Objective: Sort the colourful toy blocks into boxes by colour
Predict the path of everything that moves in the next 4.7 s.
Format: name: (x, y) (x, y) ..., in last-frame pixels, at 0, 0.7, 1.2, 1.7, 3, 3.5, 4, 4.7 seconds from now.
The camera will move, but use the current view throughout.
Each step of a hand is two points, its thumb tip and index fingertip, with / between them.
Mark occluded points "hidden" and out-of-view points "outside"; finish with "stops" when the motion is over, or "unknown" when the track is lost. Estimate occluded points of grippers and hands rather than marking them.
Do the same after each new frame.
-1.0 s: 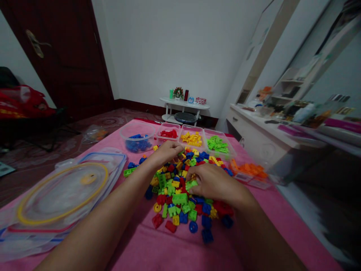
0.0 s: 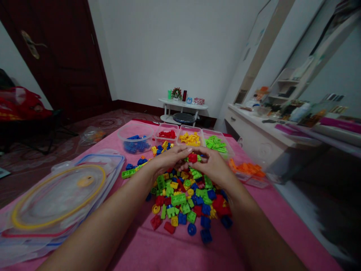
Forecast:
small green block: (199, 158) (211, 150) (218, 146) hidden hidden hidden hidden hidden
small yellow block: hidden hidden hidden hidden (193, 166) (189, 151) (194, 154) (195, 138)
left hand: (194, 150)/(197, 153) (199, 162)/(194, 162) (183, 150)/(184, 149) (184, 157)/(188, 151) (184, 155)/(181, 157) (185, 150)/(183, 149) (185, 153)/(188, 154) (180, 157)/(182, 157)
right hand: (191, 164)/(185, 151) (193, 168)/(190, 167) (210, 146)/(213, 143) (216, 132)/(219, 130) (191, 167)/(190, 167) (184, 153)/(186, 150) (190, 159)/(190, 158) (193, 138)/(196, 135)

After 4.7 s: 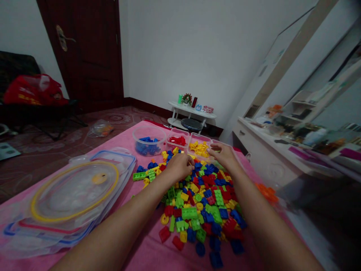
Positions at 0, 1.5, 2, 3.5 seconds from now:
left hand: (193, 168)/(194, 167) (190, 149)/(191, 149) (185, 145)/(187, 145) (206, 166)/(201, 164)

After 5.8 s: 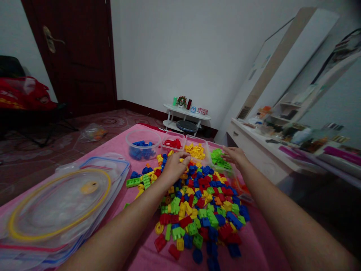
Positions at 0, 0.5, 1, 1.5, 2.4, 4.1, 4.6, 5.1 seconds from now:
small blue block: hidden hidden hidden hidden (189, 185) (183, 178) hidden hidden
pile of mixed colourful blocks: (195, 203) (190, 205) (194, 209) (193, 212) (193, 217) (194, 218) (194, 218) (191, 217)
left hand: (190, 157)/(191, 156) (188, 167)/(191, 166) (194, 178)/(198, 176) (193, 176)/(197, 171) (186, 188)/(192, 180) (191, 169)/(192, 170) (153, 130)/(151, 130) (126, 201)/(151, 175)
right hand: (219, 146)/(223, 149) (199, 168)/(196, 162) (206, 177)/(197, 168) (203, 181)/(197, 175) (194, 190)/(192, 185) (200, 172)/(200, 165) (205, 170)/(203, 166) (202, 173)/(198, 171)

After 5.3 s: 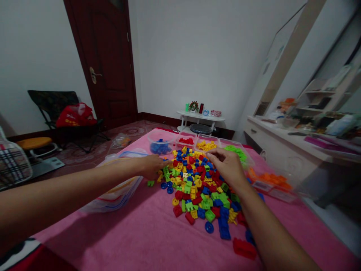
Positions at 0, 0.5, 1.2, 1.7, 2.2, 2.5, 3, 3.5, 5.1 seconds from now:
long green block: hidden hidden (196, 173) (215, 154) hidden hidden hidden hidden hidden
pile of mixed colourful blocks: (200, 188) (202, 190) (203, 190) (203, 190) (203, 190) (203, 190) (209, 190) (198, 191) (200, 192)
left hand: (155, 176)/(172, 163) (182, 174)/(190, 172) (198, 166)/(195, 171) (198, 167)/(197, 169) (197, 167)/(198, 168) (196, 167)/(197, 168) (197, 167)/(198, 168) (195, 159)/(195, 165) (193, 157)/(196, 163)
right hand: (209, 155)/(206, 155) (207, 157)/(204, 157) (200, 176)/(197, 168) (217, 159)/(218, 153) (233, 141)/(240, 140) (239, 171)/(239, 167) (264, 203)/(263, 195) (221, 179)/(228, 170) (218, 158)/(217, 154)

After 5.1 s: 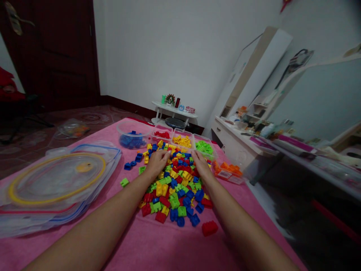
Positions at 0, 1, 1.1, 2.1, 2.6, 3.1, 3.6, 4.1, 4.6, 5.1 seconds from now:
large red block: (210, 228) (197, 198) (197, 200) (205, 197) stops
long orange block: hidden hidden hidden (183, 160) (196, 151) (208, 157) (221, 164) stops
left hand: (170, 151)/(172, 157) (167, 149)/(169, 155) (166, 147)/(168, 151) (162, 146)/(165, 149) stops
right hand: (193, 152)/(192, 149) (184, 163)/(188, 153) (173, 159)/(176, 151) (190, 155)/(187, 155) (193, 154)/(194, 153) (208, 150)/(209, 148) (166, 186)/(163, 178) (181, 155)/(181, 155) (167, 168)/(166, 163) (176, 173)/(173, 169)

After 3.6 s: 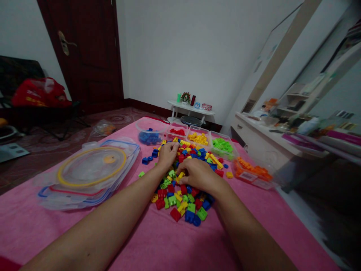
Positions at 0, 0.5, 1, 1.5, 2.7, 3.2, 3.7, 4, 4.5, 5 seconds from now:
small red block: hidden hidden hidden (191, 166) (182, 152) (186, 152) hidden hidden hidden hidden
left hand: (178, 144)/(181, 147) (178, 144)/(181, 148) (178, 144)/(181, 149) (178, 144)/(181, 149) (187, 142)/(189, 146) (192, 142)/(195, 148) (189, 113)/(187, 117) (197, 142)/(198, 143) (197, 159)/(203, 154) (202, 177)/(209, 177)
right hand: (181, 183)/(178, 175) (197, 152)/(197, 152) (182, 165)/(182, 160) (191, 171)/(189, 167) (194, 165)/(196, 163) (202, 143)/(202, 137) (215, 140)/(214, 137) (216, 148)/(213, 145) (216, 161)/(212, 153) unknown

